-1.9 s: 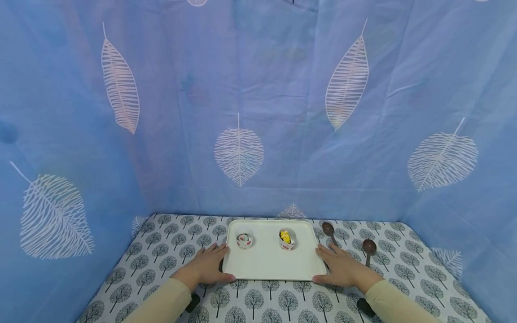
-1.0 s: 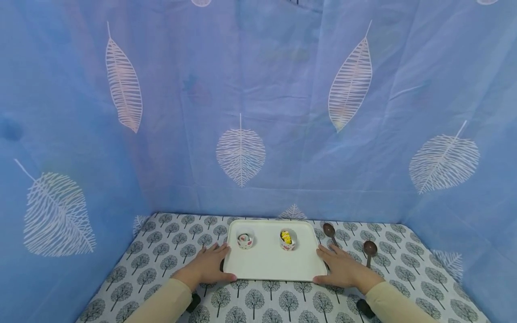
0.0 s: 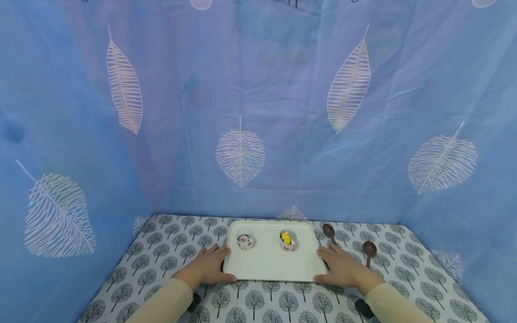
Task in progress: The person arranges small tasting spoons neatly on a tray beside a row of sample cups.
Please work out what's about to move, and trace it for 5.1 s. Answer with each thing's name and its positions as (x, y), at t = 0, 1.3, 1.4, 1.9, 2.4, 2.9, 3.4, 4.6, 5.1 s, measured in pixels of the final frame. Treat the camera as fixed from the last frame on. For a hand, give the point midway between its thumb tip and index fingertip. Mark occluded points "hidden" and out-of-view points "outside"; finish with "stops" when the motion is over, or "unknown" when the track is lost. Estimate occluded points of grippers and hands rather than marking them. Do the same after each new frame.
right hand: (321, 263) (327, 249) (328, 248) (331, 241) (334, 239) (338, 239) (339, 239) (340, 244) (340, 244)

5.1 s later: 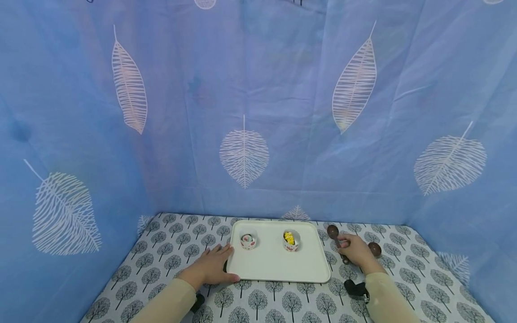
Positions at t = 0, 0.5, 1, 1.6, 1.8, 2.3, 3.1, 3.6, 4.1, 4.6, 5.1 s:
brown plastic spoon: (338, 243) (340, 245) (343, 242) (343, 238) (343, 237) (346, 238) (343, 235) (338, 233) (330, 234) (321, 235) (313, 237)
right hand: (344, 245) (347, 246) (348, 243) (349, 239) (349, 238) (351, 238) (349, 235) (345, 234) (337, 236) (328, 236) (320, 239)

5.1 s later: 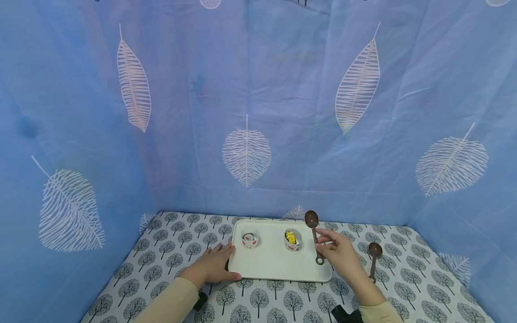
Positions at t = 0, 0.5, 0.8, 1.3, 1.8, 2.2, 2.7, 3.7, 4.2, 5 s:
brown plastic spoon: (315, 236) (306, 238) (301, 240) (293, 239) (287, 237) (283, 237) (279, 238) (272, 242) (271, 246) (272, 248)
right hand: (321, 238) (313, 241) (307, 242) (300, 240) (293, 239) (289, 239) (285, 240) (279, 244) (277, 247) (277, 250)

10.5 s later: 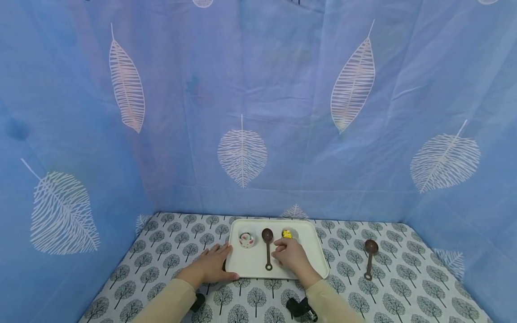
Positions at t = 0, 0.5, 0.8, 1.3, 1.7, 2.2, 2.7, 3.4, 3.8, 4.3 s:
right hand: (279, 249) (284, 249) (289, 248) (299, 247) (306, 247) (315, 247) (328, 250) (346, 253) (352, 251) (361, 250)

